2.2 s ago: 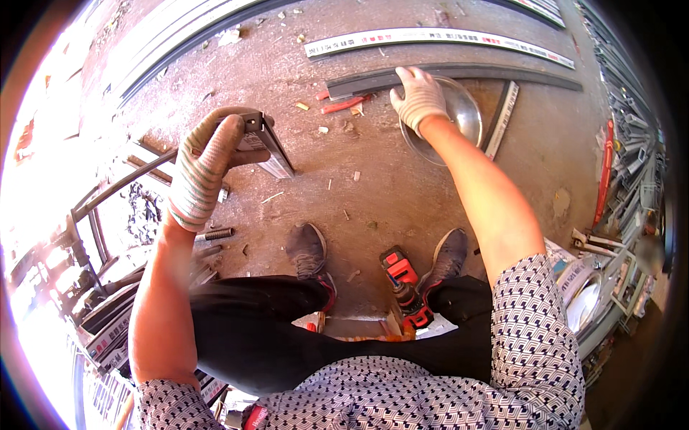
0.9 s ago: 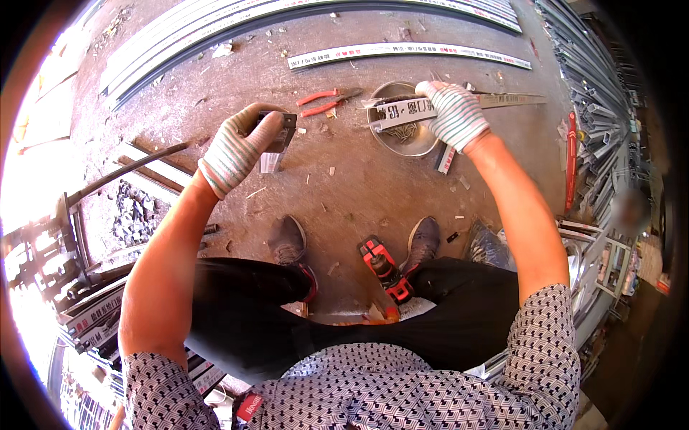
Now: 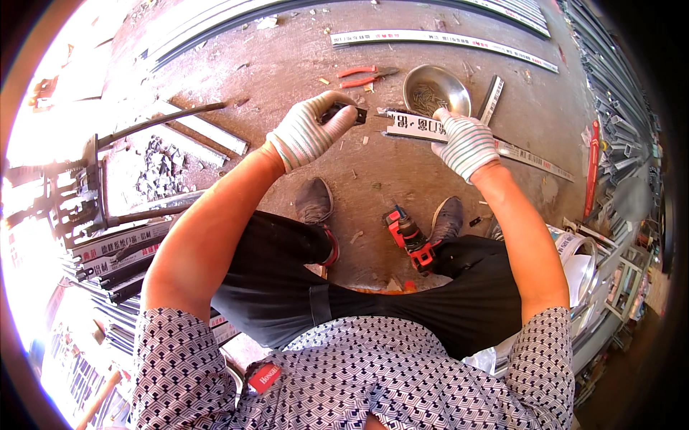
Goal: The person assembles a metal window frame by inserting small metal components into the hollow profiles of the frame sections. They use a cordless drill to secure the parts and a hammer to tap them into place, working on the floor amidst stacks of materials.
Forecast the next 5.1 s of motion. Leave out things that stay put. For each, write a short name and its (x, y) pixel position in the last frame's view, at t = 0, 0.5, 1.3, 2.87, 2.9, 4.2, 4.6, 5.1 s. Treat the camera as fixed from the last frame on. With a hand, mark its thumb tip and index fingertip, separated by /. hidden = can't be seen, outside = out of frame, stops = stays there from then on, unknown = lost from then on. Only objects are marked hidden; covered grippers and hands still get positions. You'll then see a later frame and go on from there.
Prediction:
long aluminum frame profile: (474, 140) (482, 135) (474, 131) (472, 136) (472, 135) (463, 138) stops
left hand: (352, 113)/(354, 108) (352, 104)/(364, 88) (353, 109)/(363, 101) (360, 128)/(365, 113) (358, 127)/(364, 112) (349, 116)/(357, 106) (353, 117)/(360, 106) (351, 117)/(361, 97)
right hand: (438, 142)/(440, 120) (448, 132)/(450, 108) (443, 132)/(444, 105) (439, 134)/(440, 107) (439, 134)/(440, 108) (424, 137)/(425, 107) (425, 139)/(426, 110) (420, 139)/(423, 115)

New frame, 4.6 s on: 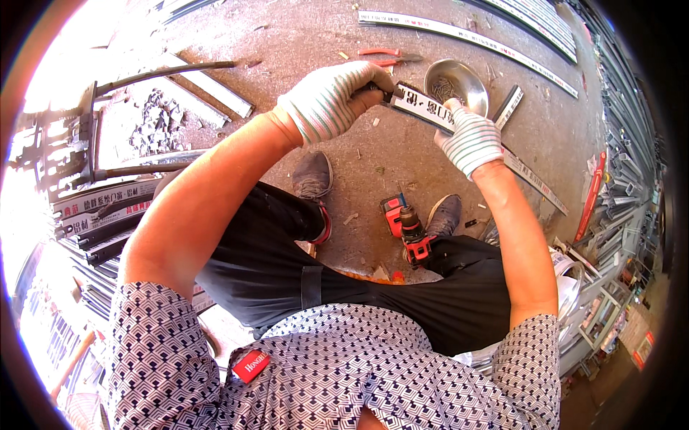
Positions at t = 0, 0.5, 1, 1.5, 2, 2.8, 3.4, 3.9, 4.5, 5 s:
short aluminum frame profile: (382, 95) (382, 93) (372, 92) (359, 91) (354, 96) (349, 99) hidden hidden hidden hidden
long aluminum frame profile: (479, 138) (476, 136) (471, 133) (461, 134) (456, 134) (450, 135) (453, 142) (459, 140) (455, 140) (453, 140)
left hand: (376, 95)/(386, 85) (375, 94)/(388, 76) (367, 84)/(371, 74) (358, 83)/(369, 73) (359, 90)/(370, 75) (372, 101)/(372, 73) (367, 97)/(374, 86) (374, 99)/(383, 90) (375, 101)/(381, 89) (373, 101)/(376, 88)
right hand: (442, 132)/(448, 104) (437, 131)/(443, 107) (432, 129)/(437, 106) (421, 131)/(426, 106) (413, 129)/(418, 106) (412, 130)/(417, 107) (413, 127)/(413, 111) (414, 118)/(412, 107) stops

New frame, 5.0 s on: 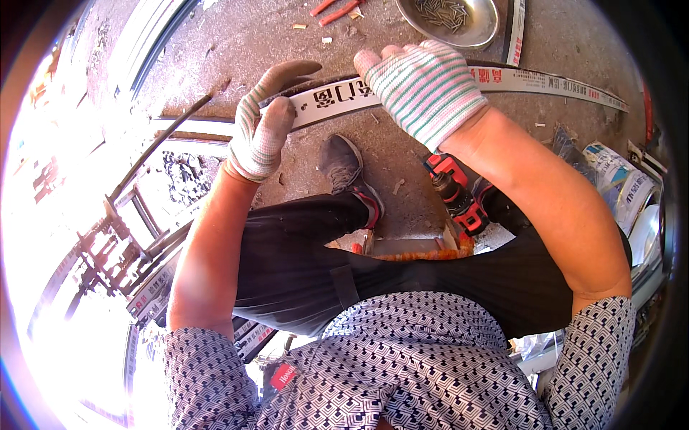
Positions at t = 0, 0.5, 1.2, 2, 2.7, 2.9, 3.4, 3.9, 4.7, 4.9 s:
long aluminum frame profile: (447, 77) (439, 73) (428, 71) (405, 72) (450, 72) (463, 72) (473, 72) (472, 73) (464, 74) (461, 73)
small metal screw: hidden hidden hidden hidden outside (499, 13) (481, 118) (446, 169) (418, 127) (412, 126)
left hand: (294, 101)/(313, 65) (288, 99)/(309, 67) (282, 100)/(308, 76) (284, 104)/(308, 75) (286, 94)/(318, 74) (289, 92)/(319, 72) (293, 83)/(315, 66) (297, 78)/(319, 61) (305, 78)/(322, 60) (304, 80)/(320, 60)
right hand: (380, 73)/(371, 61) (364, 103)/(365, 48) (443, 8)/(443, 2) (434, 3)/(436, 1) outside (519, 17)/(492, 1) (497, 133)/(478, 112) (451, 173)/(454, 166) (418, 136)/(422, 132) (413, 135)/(418, 132)

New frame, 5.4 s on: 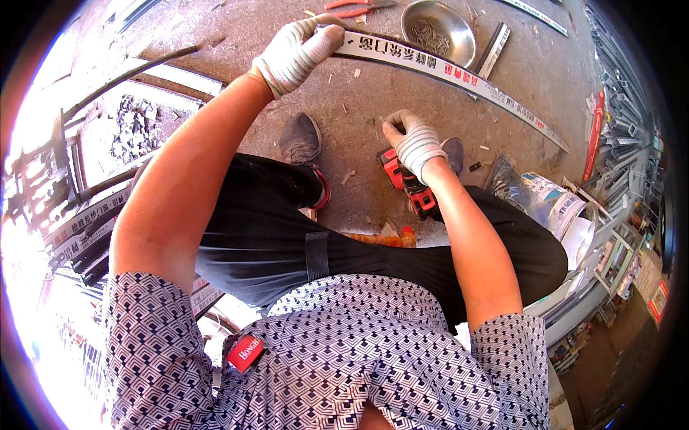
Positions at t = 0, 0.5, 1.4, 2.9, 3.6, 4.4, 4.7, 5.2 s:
long aluminum frame profile: (456, 74) (458, 74) (458, 69) (429, 64) (400, 59) (447, 67) stops
red and black cordless drill: (406, 181) (406, 181) (408, 178) (513, 124) (500, 81) (472, 11) (472, 6) (471, 2)
small metal screw: (383, 120) (385, 121) (370, 117) (328, 41) (326, 36) (330, 23) stops
left hand: (343, 35)/(348, 35) (344, 34)/(349, 33) (339, 26)/(347, 27) (343, 40)/(352, 40) (346, 42)/(353, 42) (357, 33)/(357, 33) stops
right hand: (385, 126)/(389, 124) (395, 132)/(398, 130) (416, 168)/(407, 165) (498, 157)/(498, 127) (507, 137)/(495, 96) (521, 89)/(496, 44) (520, 83)/(494, 38) (516, 78)/(490, 35)

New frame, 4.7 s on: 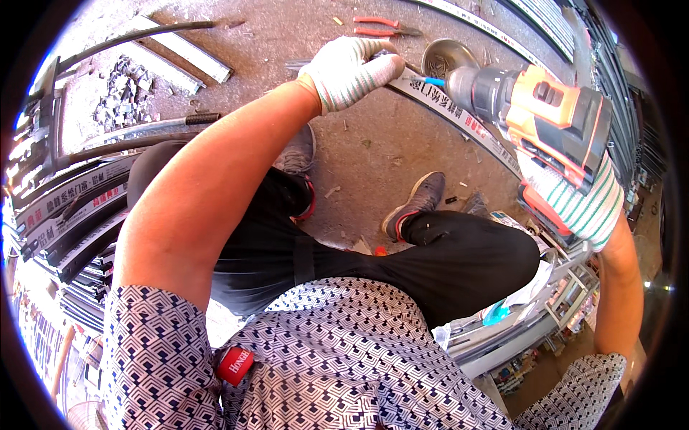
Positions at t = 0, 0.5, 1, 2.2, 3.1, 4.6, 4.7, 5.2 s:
long aluminum frame profile: (469, 123) (471, 125) (470, 125) (464, 116) (467, 115) (470, 154) (471, 153) (468, 136)
red and black cordless drill: (536, 118) (538, 118) (531, 122) (521, 107) (484, 178) (362, 197) (362, 195) (363, 185)
left hand: (400, 68)/(391, 59) (400, 67)/(395, 62) (401, 66)/(396, 64) (389, 58)/(390, 56) (387, 42)/(392, 46) (381, 56)/(387, 40) (385, 58)/(392, 38) (346, 44)/(347, 34)
right hand: (536, 175)/(532, 135) (535, 172)/(530, 133) (531, 169)/(523, 131) (491, 145)/(482, 115) (453, 191)/(459, 168) (359, 210)/(352, 198) (360, 209)/(352, 197) (377, 176)/(373, 177)

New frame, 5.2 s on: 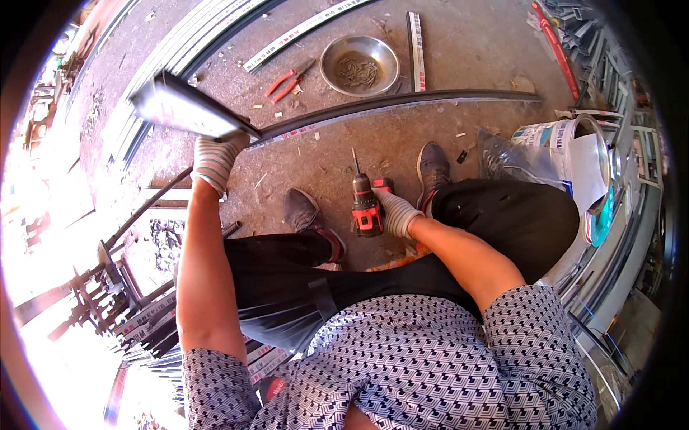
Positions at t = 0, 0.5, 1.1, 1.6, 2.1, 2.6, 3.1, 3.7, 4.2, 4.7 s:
short aluminum frame profile: (194, 111) (239, 148) stops
long aluminum frame profile: (393, 101) (408, 118) (410, 120) (406, 125) (413, 113) (413, 110) (420, 112) (419, 114) (419, 115) (412, 113)
red and black cordless drill: (368, 204) (372, 204) (363, 201) (333, 197) (335, 191) stops
clear plastic parts bag: hidden hidden hidden hidden (547, 311) (547, 311) (521, 307) stops
left hand: (248, 131)/(245, 125) (238, 147)/(228, 139) (224, 139)/(199, 131) (224, 142)/(210, 139) (207, 135)/(202, 133) (203, 130)/(195, 133) (206, 137)/(197, 139) (213, 141)/(202, 139) (214, 139)/(204, 136) (207, 135)/(200, 137)
right hand: (369, 190)/(367, 194) (374, 188)/(372, 192) (376, 189)/(372, 187) (381, 197)/(381, 187) (443, 174)/(444, 166) (539, 280)/(539, 280) (487, 302)/(490, 304) stops

